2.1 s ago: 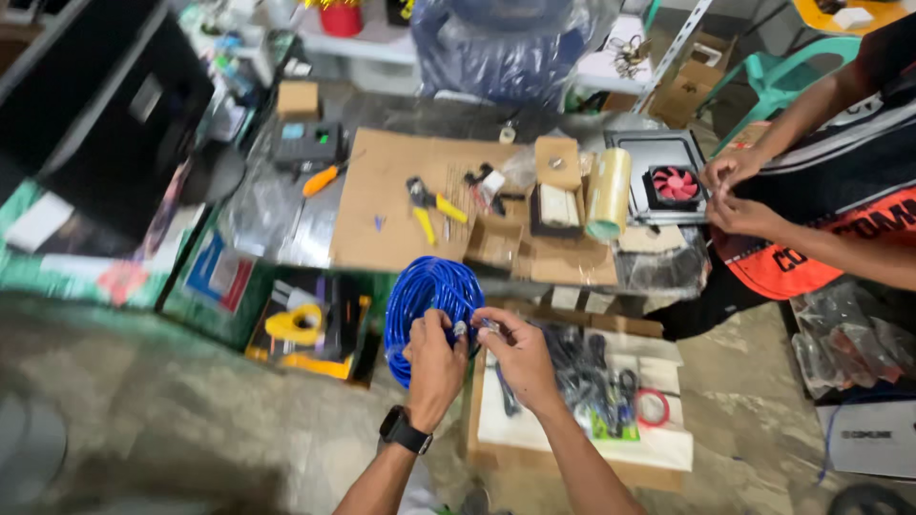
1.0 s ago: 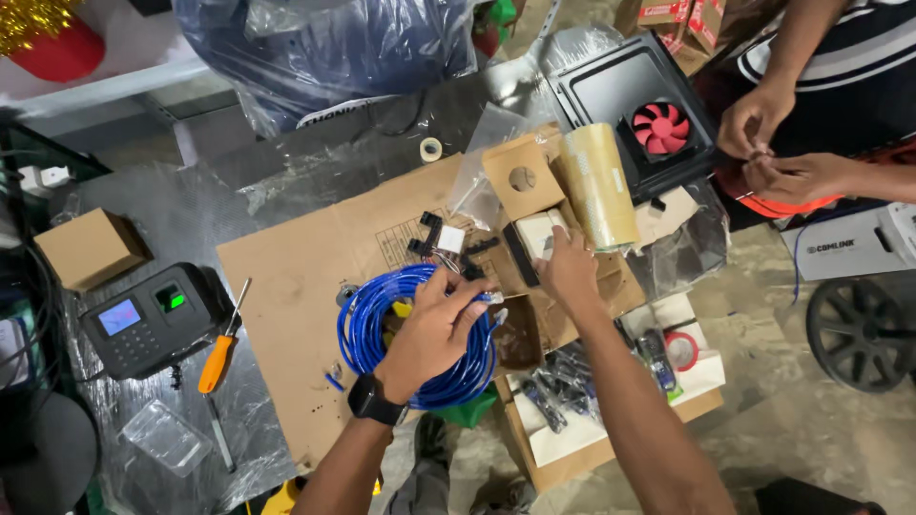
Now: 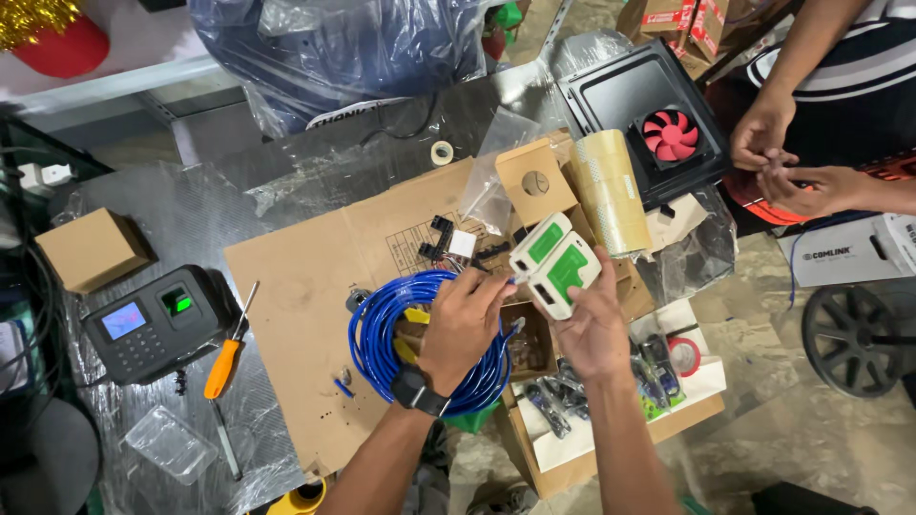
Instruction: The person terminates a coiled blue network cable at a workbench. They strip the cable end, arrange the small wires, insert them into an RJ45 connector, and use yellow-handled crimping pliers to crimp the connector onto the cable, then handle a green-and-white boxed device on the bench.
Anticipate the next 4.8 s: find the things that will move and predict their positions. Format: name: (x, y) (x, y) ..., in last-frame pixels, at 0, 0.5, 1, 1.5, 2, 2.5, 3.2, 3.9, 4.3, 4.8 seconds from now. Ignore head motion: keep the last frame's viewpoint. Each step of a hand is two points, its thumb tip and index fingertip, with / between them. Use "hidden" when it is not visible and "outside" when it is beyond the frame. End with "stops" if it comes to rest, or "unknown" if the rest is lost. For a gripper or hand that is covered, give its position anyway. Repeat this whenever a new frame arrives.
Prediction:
green-and-white cable tester: (555, 265) (564, 267) (566, 256) (568, 283) stops
left hand: (510, 291)/(509, 275) (509, 281)/(502, 280) (510, 285)/(496, 274) (522, 325)/(516, 326) (524, 327)/(521, 329) (522, 323)/(518, 325) (521, 324)/(519, 324) (522, 325)/(523, 321) (523, 325)/(522, 320) (503, 296)/(512, 282)
right hand: (571, 294)/(595, 244) (568, 300)/(606, 248) (564, 291)/(610, 244) (571, 314)/(609, 270) (565, 322)/(606, 273) (587, 314)/(609, 283) stops

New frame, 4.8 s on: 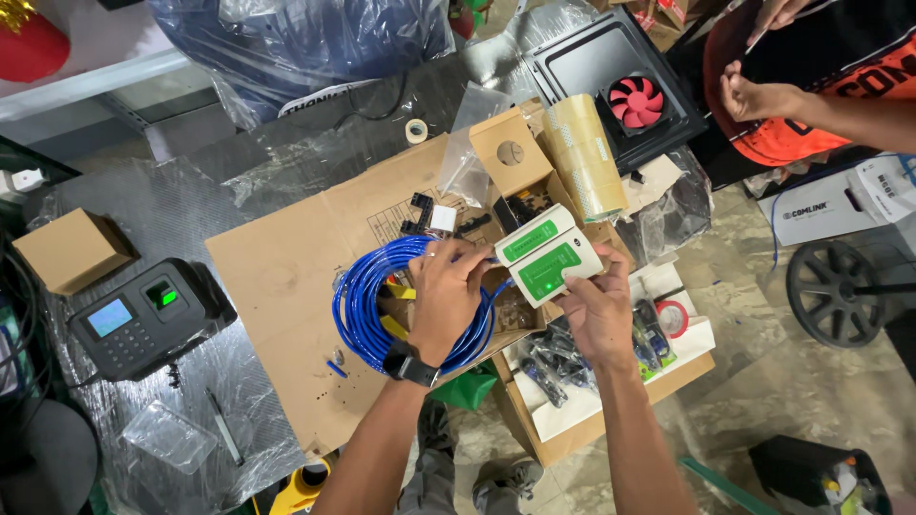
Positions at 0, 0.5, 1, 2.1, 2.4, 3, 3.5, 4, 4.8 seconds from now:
left hand: (486, 265)/(492, 249) (485, 260)/(502, 235) (502, 290)/(490, 282) (505, 286)/(501, 283) stops

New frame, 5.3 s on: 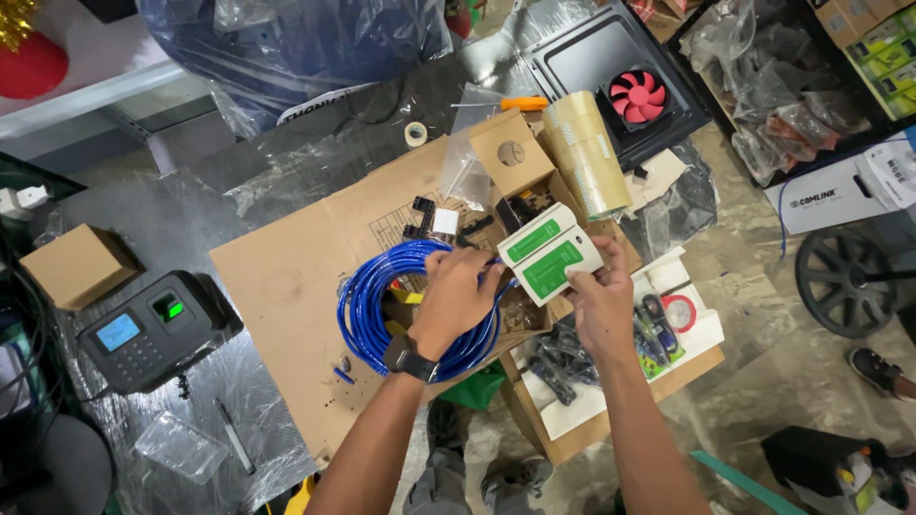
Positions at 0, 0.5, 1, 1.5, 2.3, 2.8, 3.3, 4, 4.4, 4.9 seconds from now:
coiled blue network cable: (417, 312) (419, 311) (419, 312) (417, 312) (410, 313) (420, 345) (423, 345) (411, 352) stops
green-and-white cable tester: (550, 253) (551, 258) (536, 262) (523, 251) (522, 270) stops
left hand: (501, 270)/(496, 265) (488, 262)/(483, 247) (461, 276)/(469, 265) (455, 297)/(458, 276) (385, 315)/(388, 294) (402, 303)/(413, 287) (397, 314)/(403, 290) (425, 361)/(426, 344) (435, 361)/(436, 344) (440, 361)/(441, 345)
right hand: (571, 271)/(592, 238) (572, 271)/(591, 249) (554, 267)/(562, 246) (536, 273)/(575, 247) (439, 319)/(429, 296) (427, 315)/(430, 299) (425, 331)/(429, 319) (439, 340)/(444, 330) (445, 336)/(449, 329) (450, 334)/(452, 329)

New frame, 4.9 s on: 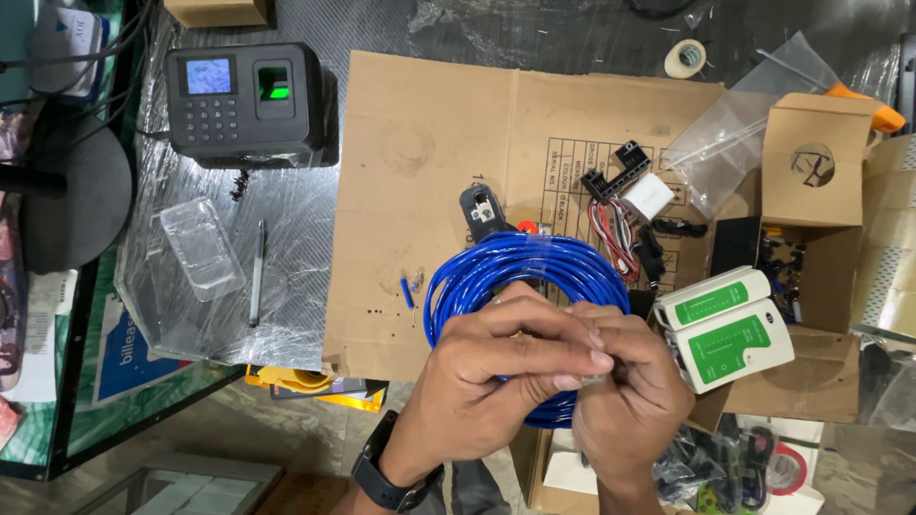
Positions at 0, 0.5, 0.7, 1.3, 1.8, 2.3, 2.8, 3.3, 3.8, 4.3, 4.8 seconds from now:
coiled blue network cable: (527, 329) (526, 330) (527, 331) (527, 332) (524, 330) (523, 332) (527, 311) (525, 303) stops
yellow-handled crimping pliers: (492, 243) (492, 243) (492, 243) (492, 243) (492, 243) (497, 244) (529, 121) (602, 211) (557, 277) (526, 292) (515, 285)
left hand: (579, 385)/(598, 368) (583, 396)/(604, 376) (582, 386)/(595, 366) (457, 278)/(458, 268) (447, 309)/(450, 289) (460, 295)/(466, 276) (473, 296)/(487, 279) (484, 294)/(492, 276) (482, 306)/(484, 293) (488, 309)/(487, 296) (491, 309)/(490, 297)
right hand: (580, 341)/(591, 338) (573, 349)/(590, 342) (573, 350)/(586, 337) (564, 313)/(570, 304) (491, 212)/(519, 206) (494, 224)/(500, 221) (552, 89)/(544, 71) (645, 188)/(580, 153) (514, 298)/(534, 249) (488, 315)/(495, 255) (473, 310)/(483, 266)

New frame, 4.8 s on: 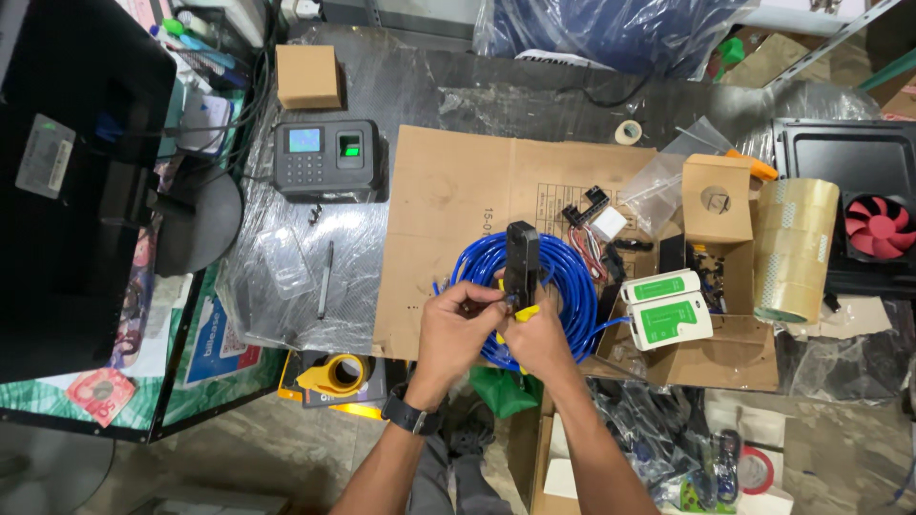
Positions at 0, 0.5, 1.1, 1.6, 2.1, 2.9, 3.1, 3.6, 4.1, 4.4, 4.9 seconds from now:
coiled blue network cable: (524, 300) (525, 298) (530, 301) (521, 301) (521, 302) (507, 306) stops
yellow-handled crimping pliers: (520, 285) (522, 283) (567, 282) (626, 285) (652, 264) (580, 276) (566, 276) (561, 273) (557, 273) stops
left hand: (502, 305)/(501, 297) (497, 299)/(494, 294) (476, 268)/(489, 244) (573, 279)/(581, 264) (580, 263)/(588, 258) (564, 270)/(561, 269) (553, 271)/(552, 268) (543, 274)/(551, 268) (542, 272)/(553, 263) (542, 269)/(552, 261) (527, 272)/(542, 258)
right hand: (488, 307)/(495, 273) (491, 295)/(497, 277) (548, 299)/(529, 283) (642, 326)/(591, 276) (649, 301)/(613, 268) (563, 327)/(560, 286) (539, 326)/(559, 269) (540, 320)/(583, 247) (540, 314)/(578, 268) (542, 310)/(573, 272) (548, 310)/(579, 255)

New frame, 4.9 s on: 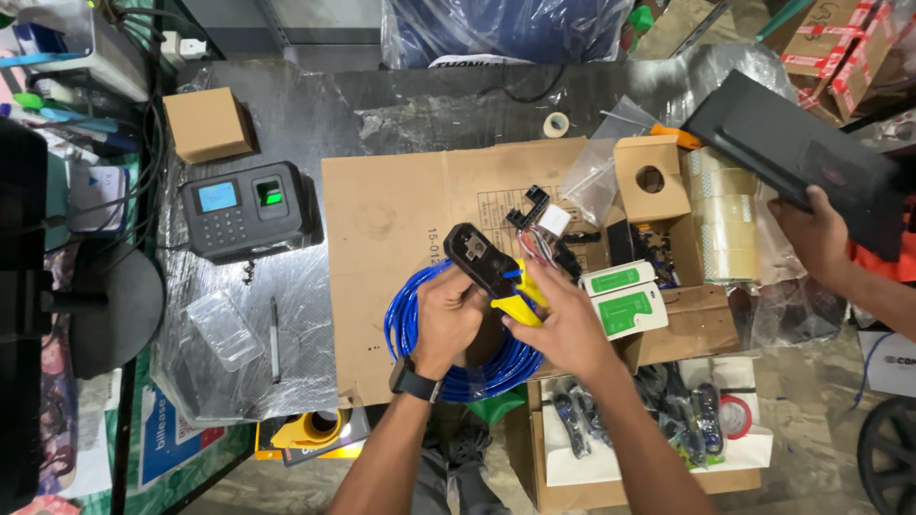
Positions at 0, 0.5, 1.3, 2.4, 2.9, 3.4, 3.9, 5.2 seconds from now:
yellow-handled crimping pliers: (507, 286) (495, 285) (499, 264) (506, 228) stops
left hand: (481, 288)/(492, 273) (460, 292)/(474, 275) (486, 268)/(491, 262) (497, 276)/(503, 274) (496, 294)/(505, 292) (514, 281)/(517, 281) (507, 287)/(498, 287) (479, 291)/(493, 284)
right hand: (510, 322)/(529, 260) (533, 312)/(502, 250) (518, 313)/(513, 233) (521, 267)/(515, 260) (517, 264)/(515, 278) (523, 266)/(521, 278) (496, 254)/(487, 271) (517, 281)/(511, 256)

